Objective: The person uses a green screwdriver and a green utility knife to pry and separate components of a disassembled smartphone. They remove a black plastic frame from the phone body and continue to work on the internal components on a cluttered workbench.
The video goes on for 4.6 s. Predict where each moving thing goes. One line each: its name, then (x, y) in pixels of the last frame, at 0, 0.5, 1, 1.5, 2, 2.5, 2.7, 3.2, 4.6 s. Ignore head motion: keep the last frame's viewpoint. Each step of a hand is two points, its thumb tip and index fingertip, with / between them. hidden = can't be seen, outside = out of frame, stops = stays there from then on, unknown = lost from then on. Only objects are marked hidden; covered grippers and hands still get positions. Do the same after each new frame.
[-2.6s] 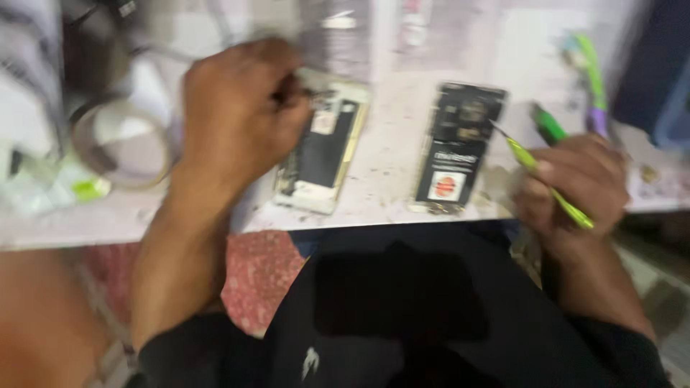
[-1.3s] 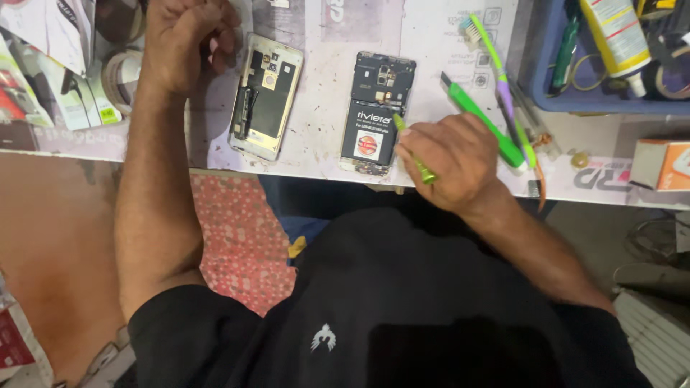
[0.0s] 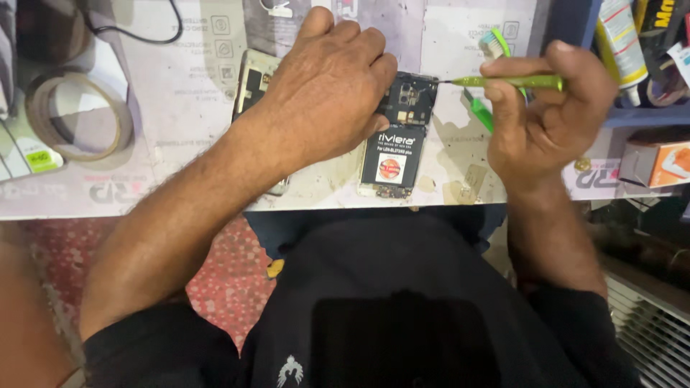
yellow-green precision screwdriver: (507, 82) (519, 114) (445, 178) (443, 177) (442, 172) (416, 178) (414, 180) (408, 178) (418, 179)
right hand: (498, 86)/(561, 55) (521, 120)/(581, 92) (433, 179)/(453, 173) (412, 179)/(431, 166) (411, 174)/(427, 159) (405, 175)/(403, 166) (404, 177)/(399, 166) (398, 180)/(395, 168) (413, 172)/(412, 167)

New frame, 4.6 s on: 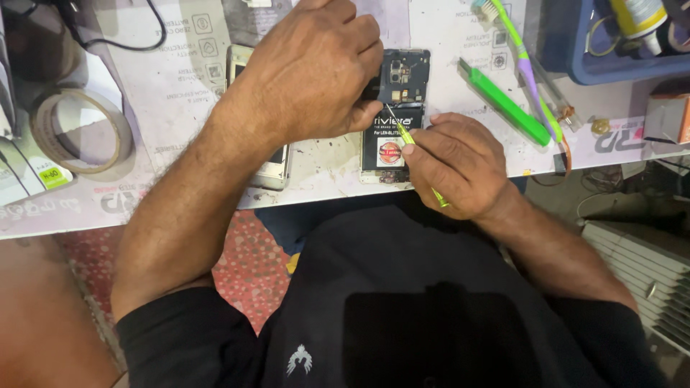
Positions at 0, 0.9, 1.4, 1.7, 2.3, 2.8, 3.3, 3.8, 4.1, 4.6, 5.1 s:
opened smartphone body with battery: (395, 114) (393, 116) (393, 116) (391, 122) (392, 124) (393, 125) (392, 123) (391, 125) (390, 124) (388, 125) (380, 121)
yellow-green precision screwdriver: (417, 157) (426, 157) (447, 151) (460, 135) (482, 138) (492, 144) (501, 147) (495, 151) (487, 145) (481, 141) (473, 130)
left hand: (377, 107)/(359, 65) (376, 106)/(359, 62) (374, 105)/(359, 58) (369, 111)/(363, 60) (372, 129)/(338, 69) (374, 133)/(330, 87) (374, 134)/(331, 84) (373, 135)/(327, 86) (378, 132)/(340, 80) (376, 132)/(341, 82) (386, 108)/(344, 55)
right hand: (412, 150)/(409, 145) (415, 150)/(416, 142) (430, 144)/(439, 134) (445, 129)/(457, 119) (463, 134)/(475, 118) (470, 143)/(485, 124) (478, 147)/(492, 130) (472, 148)/(490, 133) (466, 138)/(485, 133) (458, 137)/(475, 127) (452, 119)/(466, 114)

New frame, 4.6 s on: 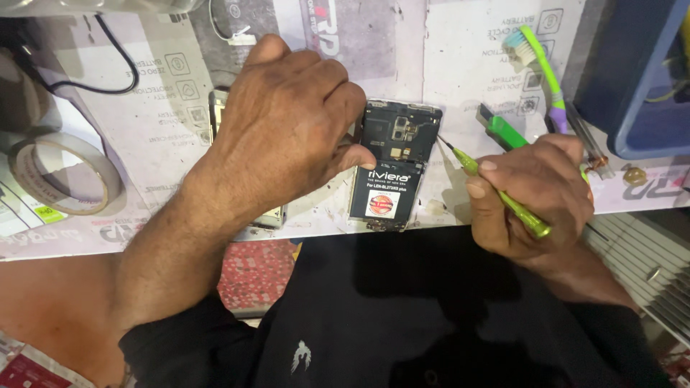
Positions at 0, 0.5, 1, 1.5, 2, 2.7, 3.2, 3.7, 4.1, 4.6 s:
opened smartphone body with battery: (394, 165) (386, 156) (374, 139) (366, 146) (366, 149) (368, 150) (367, 151) (367, 153) (366, 153) (397, 133)
yellow-green precision screwdriver: (496, 189) (488, 179) (443, 199) (412, 179) (411, 173) (412, 171) (413, 171) (412, 170) (413, 173) (487, 207)
left hand: (380, 171)/(343, 113) (394, 141)/(347, 87) (413, 108)/(355, 62) (405, 98)/(359, 58) (410, 95)/(359, 60) (412, 92)/(362, 69) (412, 90)/(360, 71) (411, 90)/(361, 70) (408, 93)/(361, 72) (418, 131)/(384, 60)
right hand: (471, 178)/(491, 174) (466, 163)/(482, 164) (434, 200)/(440, 193) (412, 204)/(398, 188) (408, 200)/(401, 184) (407, 198)/(403, 185) (406, 197)/(404, 185) (405, 195)/(403, 185) (407, 196)/(402, 187) (451, 223)/(468, 195)

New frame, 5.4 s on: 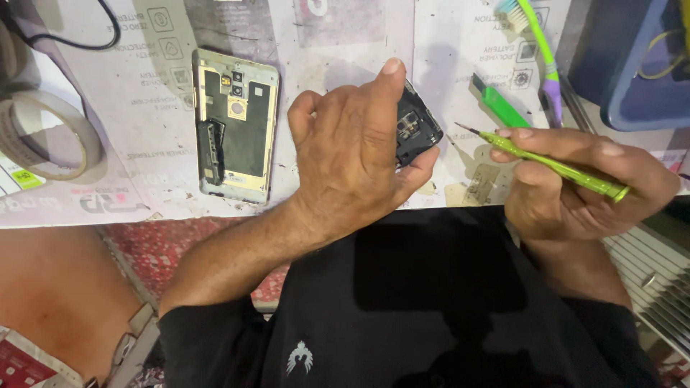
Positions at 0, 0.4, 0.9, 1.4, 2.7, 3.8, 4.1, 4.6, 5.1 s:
opened smartphone body with battery: (405, 131) (403, 135) (394, 133) (388, 131) (403, 130) (408, 128) (407, 127) stops
yellow-green precision screwdriver: (544, 162) (542, 155) (536, 143) (534, 149) (505, 152) (499, 107) (491, 116) (503, 112) (558, 145)
left hand: (425, 142)/(381, 73) (426, 147)/(379, 76) (426, 148)/(366, 71) (427, 144)/(350, 62) (429, 147)/(386, 63) (433, 148)/(387, 64) (428, 153)/(386, 72) (432, 152)/(382, 79) (426, 140)/(391, 62)
right hand: (526, 164)/(608, 144) (521, 157)/(602, 132) (510, 145)/(595, 126) (515, 151)/(609, 135) (479, 156)/(574, 136) (483, 102)/(575, 65) (475, 114)/(532, 67) (503, 108)/(574, 85) (527, 137)/(560, 116)

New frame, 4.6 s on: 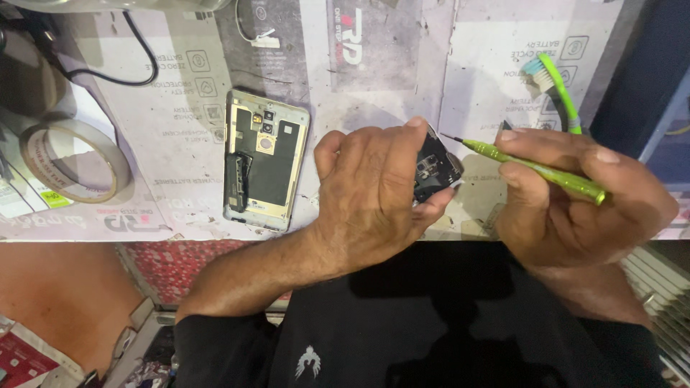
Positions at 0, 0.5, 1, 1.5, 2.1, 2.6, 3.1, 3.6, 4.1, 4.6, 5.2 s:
opened smartphone body with battery: (429, 170) (425, 161) (421, 140) (417, 120) (410, 140) (411, 175) (416, 155) (413, 145) (416, 138) (416, 139) (411, 134)
yellow-green precision screwdriver: (526, 166) (577, 198) (511, 165) (533, 145) (534, 144) (535, 143) (538, 155) (565, 170) stops
green utility knife: (508, 127) (508, 127) (508, 127) (508, 127) (508, 127) (508, 127) (508, 127) (508, 127) (538, 133) (512, 144) (510, 190)
left hand: (451, 191)/(410, 127) (444, 175)/(418, 107) (441, 150)/(418, 93) (439, 131)/(405, 71) (438, 157)/(402, 105) (434, 188)/(413, 143) (439, 164)/(421, 116) (436, 157)/(416, 104) (436, 141)/(415, 102) (435, 143)/(411, 104) (431, 142)/(406, 95)
right hand: (524, 155)/(599, 152) (546, 185)/(581, 171) (508, 158)/(530, 142) (525, 163)/(539, 164) (449, 158)/(429, 104) (457, 179)/(458, 155) (533, 157)/(551, 149) (556, 147)/(561, 147) (530, 144)/(560, 123) (510, 166)/(517, 155) (516, 197)/(517, 184)

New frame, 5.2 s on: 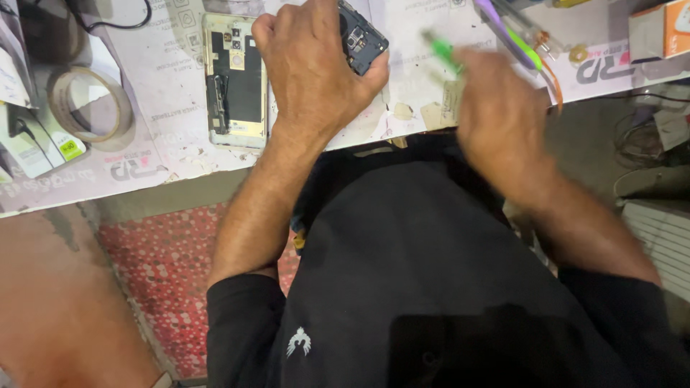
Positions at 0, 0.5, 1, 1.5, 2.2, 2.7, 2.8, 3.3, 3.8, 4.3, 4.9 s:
opened smartphone body with battery: (358, 41) (351, 49) (346, 70) (348, 76) (352, 79) (348, 80) (349, 80) (350, 76) stops
green utility knife: (451, 58) (471, 68) outside outside outside outside outside outside outside outside outside
left hand: (382, 54)/outside (379, 67)/(336, 8) (380, 94)/(332, 31) (381, 105)/(331, 37) (392, 118)/(335, 41) (390, 118)/(331, 39) (391, 116)/(333, 40) (391, 112)/(334, 39) (388, 115)/(331, 33) stops
right hand: (468, 81)/(458, 56) (467, 70)/(445, 30) (441, 77)/(440, 48) (414, 66)/(419, 37) (418, 62)/(423, 34) (417, 77)/(423, 48) (416, 77)/(421, 49) (416, 77)/(424, 46) (431, 61)/(424, 50) (433, 52)/(427, 44) (439, 53)/(432, 51)

